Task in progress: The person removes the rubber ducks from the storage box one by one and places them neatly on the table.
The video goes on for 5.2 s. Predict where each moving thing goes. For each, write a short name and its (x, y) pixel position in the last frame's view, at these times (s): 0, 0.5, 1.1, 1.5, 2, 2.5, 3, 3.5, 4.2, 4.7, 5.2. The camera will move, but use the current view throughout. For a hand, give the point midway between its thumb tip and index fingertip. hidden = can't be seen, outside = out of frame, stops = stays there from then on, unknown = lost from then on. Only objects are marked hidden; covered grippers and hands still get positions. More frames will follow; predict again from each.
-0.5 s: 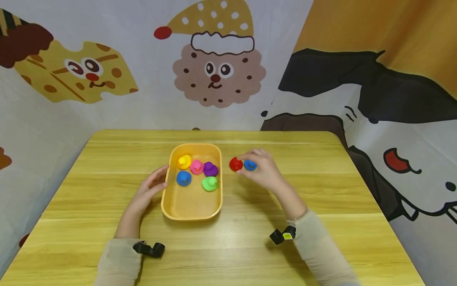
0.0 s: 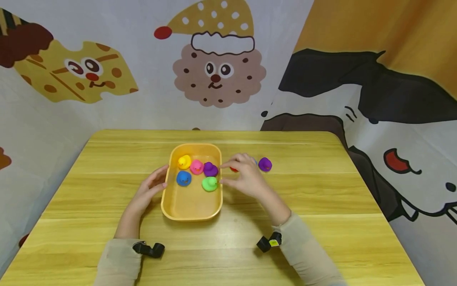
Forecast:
green rubber duck: (209, 184) (209, 184) (209, 184) (210, 184) (209, 185) (208, 185) (206, 182) (208, 174) (215, 165) (227, 159) (245, 154)
right hand: (221, 176) (214, 181) (211, 184) (212, 183) (213, 183) (211, 184) (209, 182) (211, 174) (218, 165) (231, 159) (249, 155)

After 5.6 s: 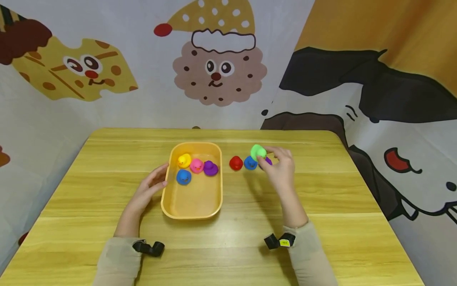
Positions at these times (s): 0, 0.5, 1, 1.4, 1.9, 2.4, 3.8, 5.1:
green rubber duck: (258, 153) (270, 153) (279, 155) (282, 157) (282, 160) (281, 162) stops
right hand: (262, 153) (275, 153) (283, 155) (286, 156) (286, 160) (284, 162) (285, 160) (244, 158)

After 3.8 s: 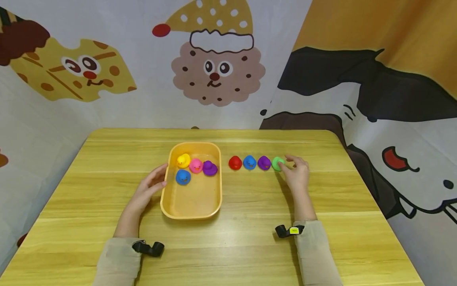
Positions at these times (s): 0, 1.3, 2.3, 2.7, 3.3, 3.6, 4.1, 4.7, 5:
right hand: (284, 160) (243, 157) (201, 172) (191, 177) (185, 176) stops

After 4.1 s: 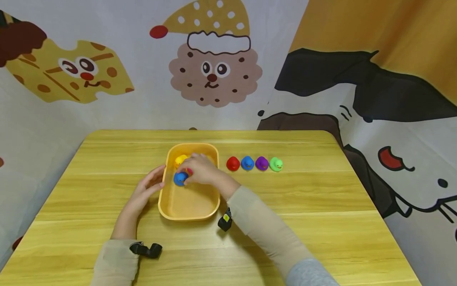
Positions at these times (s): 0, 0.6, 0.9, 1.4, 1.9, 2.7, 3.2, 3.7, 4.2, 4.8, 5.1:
blue rubber duck: (181, 179) (180, 178) (181, 177) (183, 174) (188, 170) (206, 164) (220, 160) (237, 157) (253, 155) (273, 154) (280, 154)
right hand: (180, 180) (179, 180) (180, 178) (181, 174) (187, 172) (206, 165) (221, 161) (239, 158) (255, 156) (276, 155) (284, 156)

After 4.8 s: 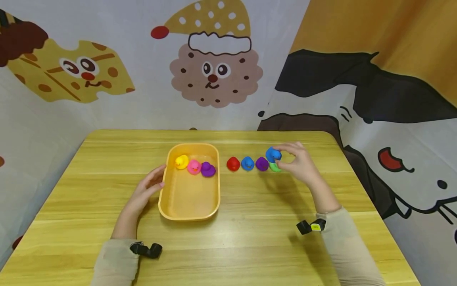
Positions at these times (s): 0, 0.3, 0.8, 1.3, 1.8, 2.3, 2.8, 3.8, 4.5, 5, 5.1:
blue rubber duck: (273, 155) (280, 155) (288, 157) (292, 158) (293, 162) (292, 163) stops
right hand: (276, 156) (284, 156) (292, 157) (295, 158) (297, 161) (295, 161) (294, 163) (297, 162) (283, 157) (259, 158) (254, 158)

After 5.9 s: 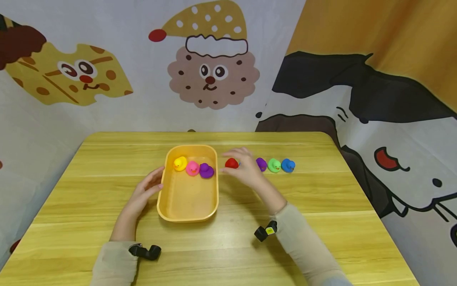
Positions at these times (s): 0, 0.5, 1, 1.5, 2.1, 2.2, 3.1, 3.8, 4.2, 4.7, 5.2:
pink rubber duck: (193, 168) (193, 168) (193, 168) (193, 168) (192, 169) (192, 169) (192, 169) (192, 167) (192, 164) (198, 157) (210, 154)
right hand: (221, 163) (206, 164) (197, 168) (192, 167) (191, 169) (191, 170) (192, 170) (191, 168) (191, 164) (198, 157) (211, 156)

